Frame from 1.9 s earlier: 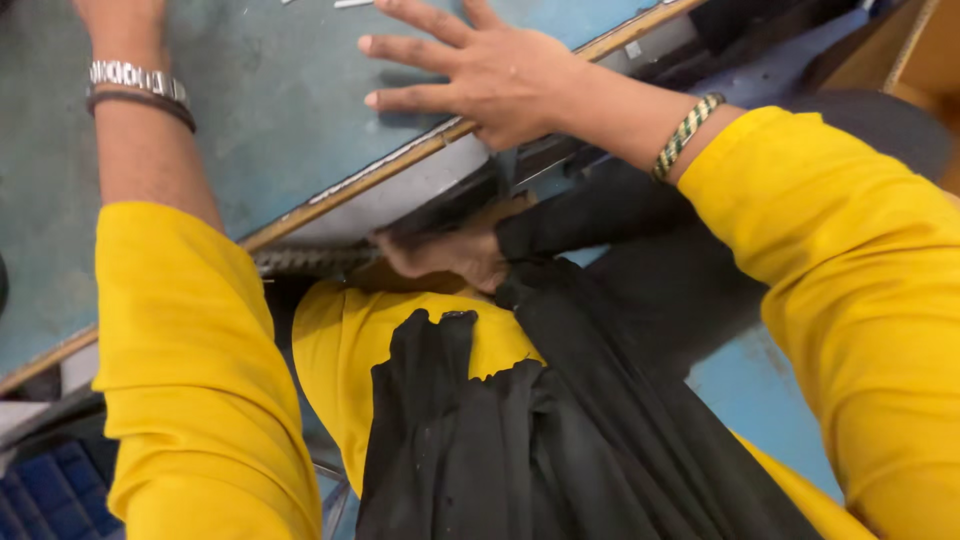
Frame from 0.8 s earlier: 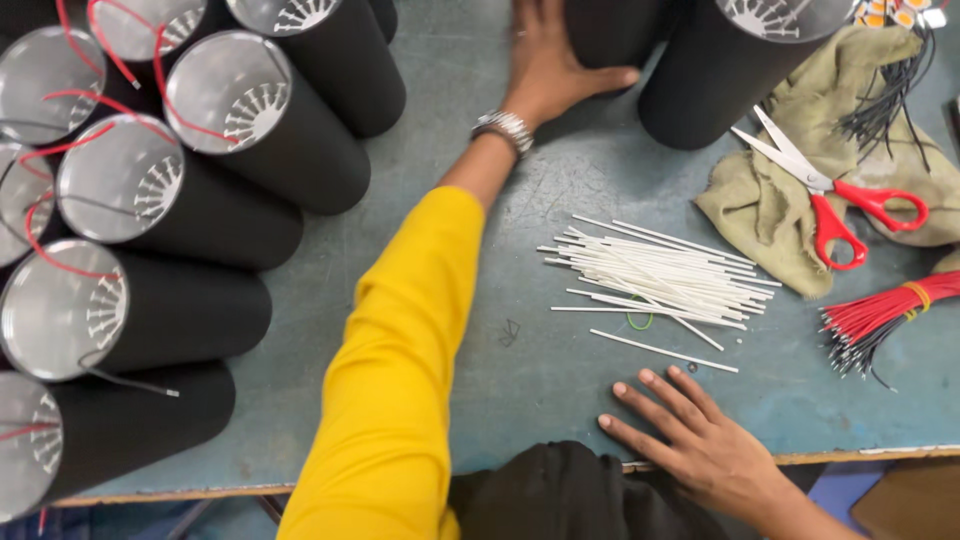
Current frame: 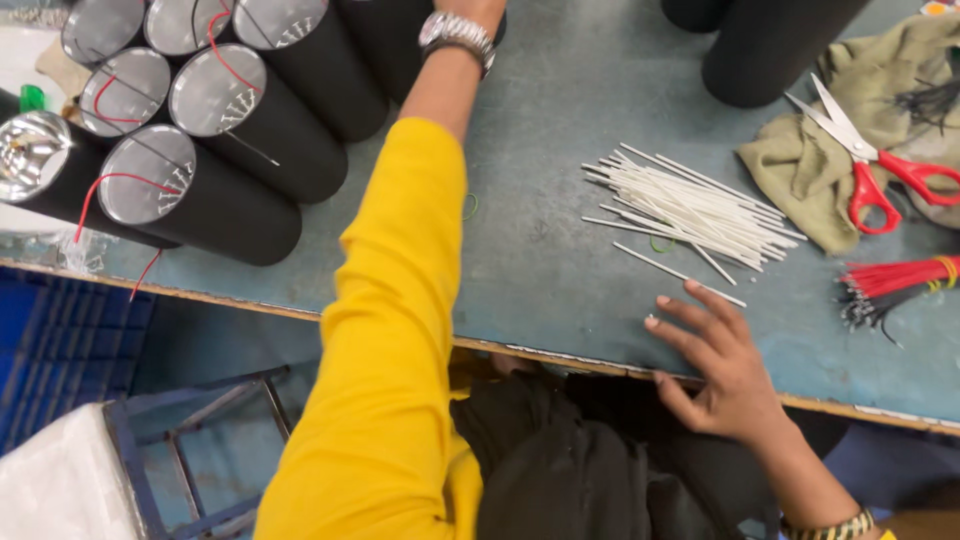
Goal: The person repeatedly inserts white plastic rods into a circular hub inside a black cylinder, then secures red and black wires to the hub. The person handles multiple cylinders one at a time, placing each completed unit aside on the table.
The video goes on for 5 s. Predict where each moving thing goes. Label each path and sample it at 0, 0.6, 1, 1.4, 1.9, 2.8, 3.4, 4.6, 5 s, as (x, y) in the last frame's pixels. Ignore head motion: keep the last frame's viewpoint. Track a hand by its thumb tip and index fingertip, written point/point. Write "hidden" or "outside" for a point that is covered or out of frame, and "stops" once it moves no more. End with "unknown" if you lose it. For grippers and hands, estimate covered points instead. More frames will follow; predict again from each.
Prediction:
black cylinder with wires: (466, 124) (496, 255) (486, 263) (501, 254) (510, 247) (510, 247) (510, 247) (563, 290) (569, 308)
thin white plastic rod: hidden hidden (700, 263) (702, 200) (713, 211) (727, 202) (761, 192) (622, 329) (592, 351)
right hand: (659, 370)/(650, 324) (705, 314)/(712, 291) (707, 307)/(706, 297) (711, 277)/(716, 264) (665, 248)/(658, 231) (678, 245)/(669, 231) (611, 265)/(629, 251) (613, 373)/(582, 337) (629, 399)/(571, 358)

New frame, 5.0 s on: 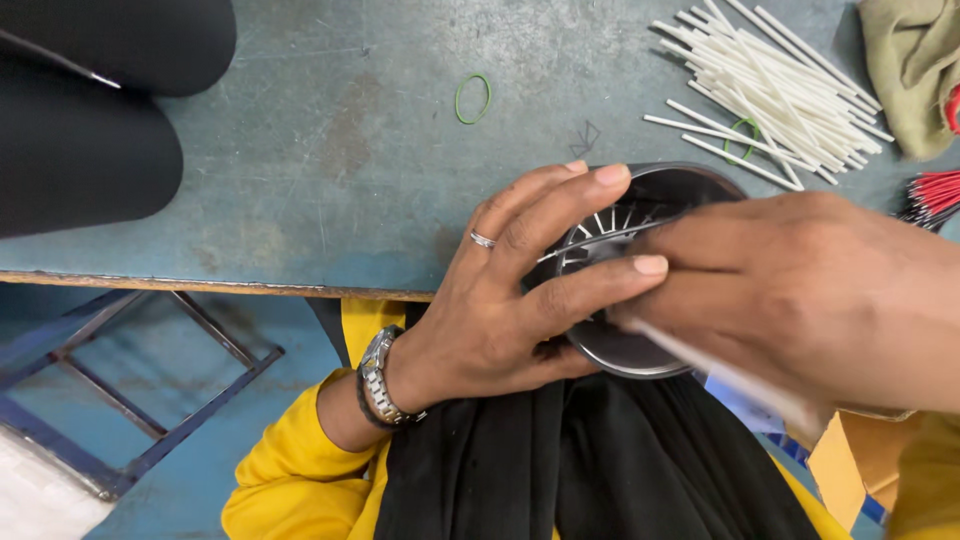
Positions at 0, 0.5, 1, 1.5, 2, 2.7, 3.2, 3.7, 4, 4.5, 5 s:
black cylinder with wires: (642, 270) (666, 291) stops
thin white plastic rod: (720, 369) (662, 304) hidden hidden hidden (672, 392) stops
thin white plastic rod: hidden hidden hidden hidden hidden (676, 131) (757, 129) (789, 24) (769, 47) (769, 46) (754, 69)
left hand: (621, 360)/(644, 264) (645, 363)/(644, 273) (711, 324)/(715, 314) (697, 367)/(719, 343) (685, 404)/(709, 371) (444, 187)/(448, 143) (578, 207)/(622, 178) (602, 130)/(613, 115) (549, 156)/(605, 142) (607, 206)/(626, 192) (608, 169)/(600, 162)
right hand: (686, 352)/(622, 313) (624, 293)/(607, 257) (611, 274)/(586, 232) (623, 325)/(592, 280) (612, 336)/(600, 310) (742, 162)/(751, 164) (758, 126)/(758, 140) (706, 106)/(722, 48) (708, 99)/(721, 57) (708, 99)/(725, 56) (692, 109)/(709, 74)

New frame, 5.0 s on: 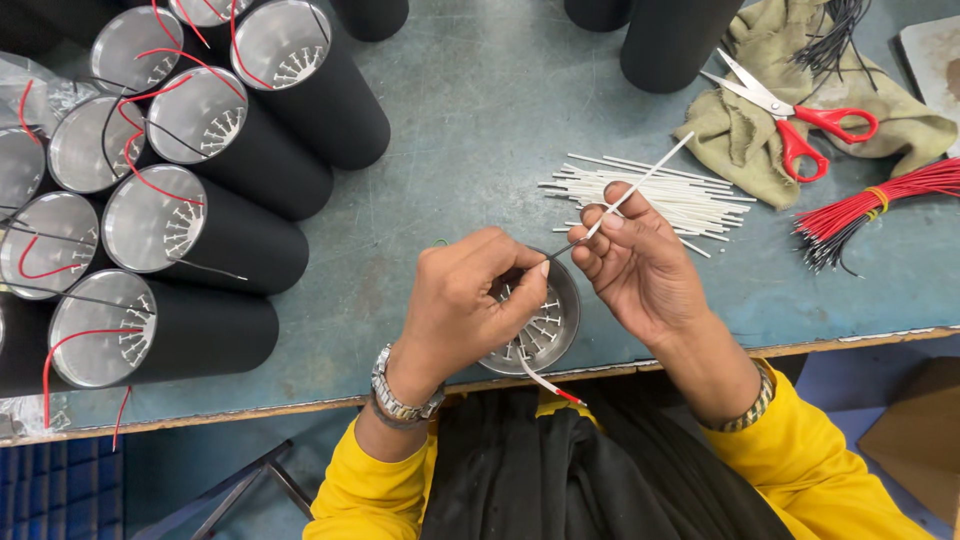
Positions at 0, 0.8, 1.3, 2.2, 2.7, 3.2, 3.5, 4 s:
black cylinder with wires: (526, 318) (526, 318) (526, 318) (526, 318) (529, 300) (549, 297) (560, 298) (547, 63)
thin white plastic rod: (639, 185) (689, 137) (699, 124) (526, 351) (571, 278) (581, 255) (585, 258) hidden
left hand: (542, 270)/(533, 267) (553, 254)/(546, 244) (535, 272)/(531, 255) (519, 315)/(539, 284) (521, 342)/(524, 284) (526, 330)/(528, 267) (532, 327)/(525, 270) (562, 288)/(556, 270)
right hand: (610, 220)/(612, 196) (577, 233)/(590, 206) (563, 231)/(580, 205) (538, 274)/(526, 258) (550, 270)/(553, 259) (564, 277)/(562, 262) (564, 282)/(563, 268) (568, 289)/(559, 261)

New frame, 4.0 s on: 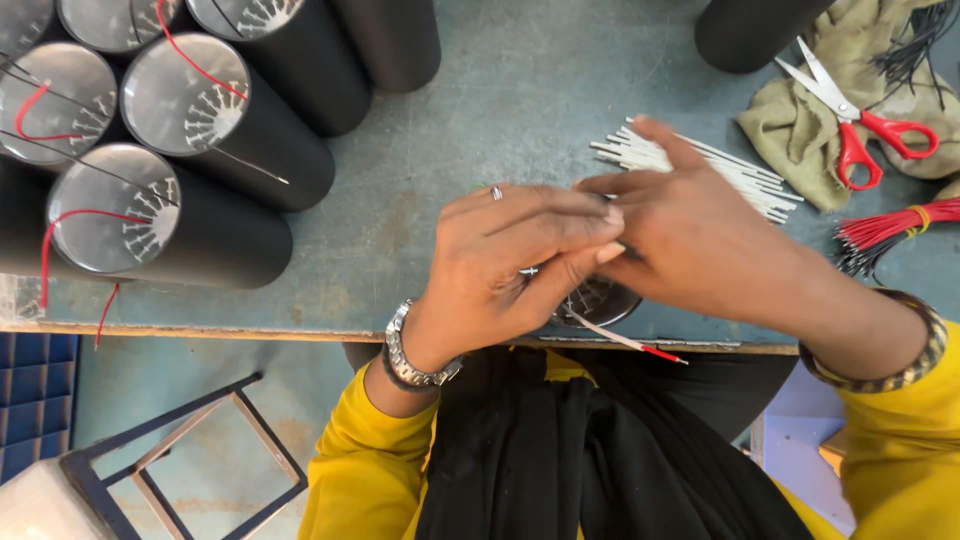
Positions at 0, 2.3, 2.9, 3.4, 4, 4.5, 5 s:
black cylinder with wires: (165, 220) (165, 220) (173, 214) (541, 241) (572, 222) stops
thin white plastic rod: hidden hidden (721, 164) (735, 212) (724, 188) (721, 199) (719, 188)
left hand: (611, 252)/(611, 232) (596, 11)/outside (259, 197)/(207, 170) (544, 316)/(558, 309) (613, 265)/(626, 241) (613, 284)/(613, 277) (614, 279)/(617, 269)
right hand: (594, 259)/(589, 230) (639, 220)/(643, 211) (745, 202)/(746, 202) (722, 201)/(722, 198) (680, 214)/(685, 193) (675, 237)/(678, 212) (674, 232)/(673, 205)

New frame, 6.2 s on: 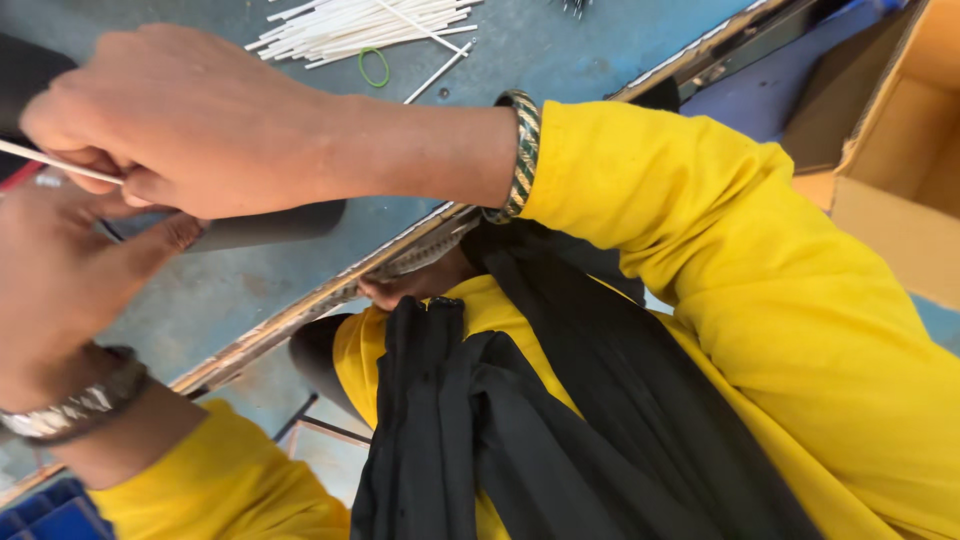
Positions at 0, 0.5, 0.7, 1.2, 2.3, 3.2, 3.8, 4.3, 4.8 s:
black cylinder with wires: (225, 214) (225, 214) (248, 197) (353, 115) (388, 116) (330, 168) (344, 182) stops
thin white plastic rod: (57, 162) (48, 179) (32, 199) (343, 147) hidden hidden hidden hidden hidden
thin white plastic rod: (438, 73) (438, 73) hidden hidden hidden (504, 74) outside outside outside
left hand: (199, 217)/(184, 175) (78, 233)/(62, 224) (297, 263)/(97, 196) (406, 197)/(259, 60) (297, 55)/(280, 64) (401, 238)/(316, 239) (344, 107)/(354, 93) (413, 126)/(414, 129) (410, 115)/(412, 115)
right hand: (122, 175)/(113, 156) (193, 183)/(178, 175) (193, 182)/(184, 169) (389, 157)/(381, 156) (390, 127)/(336, 85) (539, 111)/(544, 100) (539, 14)/outside outside outside

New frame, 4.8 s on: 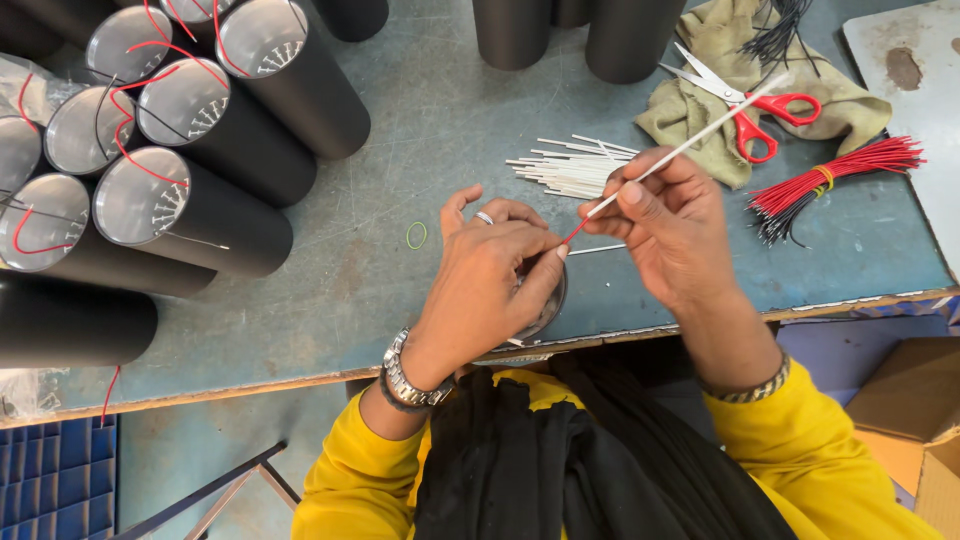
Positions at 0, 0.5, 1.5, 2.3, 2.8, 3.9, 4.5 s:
thin white plastic rod: (686, 145) (612, 112) (598, 153) (614, 217) (544, 223) (526, 249) hidden
left hand: (561, 256)/(559, 256) (542, 265)/(535, 247) (537, 258)/(540, 247) (521, 256)/(523, 250) (493, 252)/(498, 224) (529, 230)/(528, 213) (572, 231)/(543, 228)
right hand: (631, 190)/(629, 174) (555, 211)/(551, 186) (550, 223)/(555, 201) (556, 249)/(556, 234) (538, 262)/(543, 258) (527, 276)/(535, 258) (544, 249)/(538, 231)

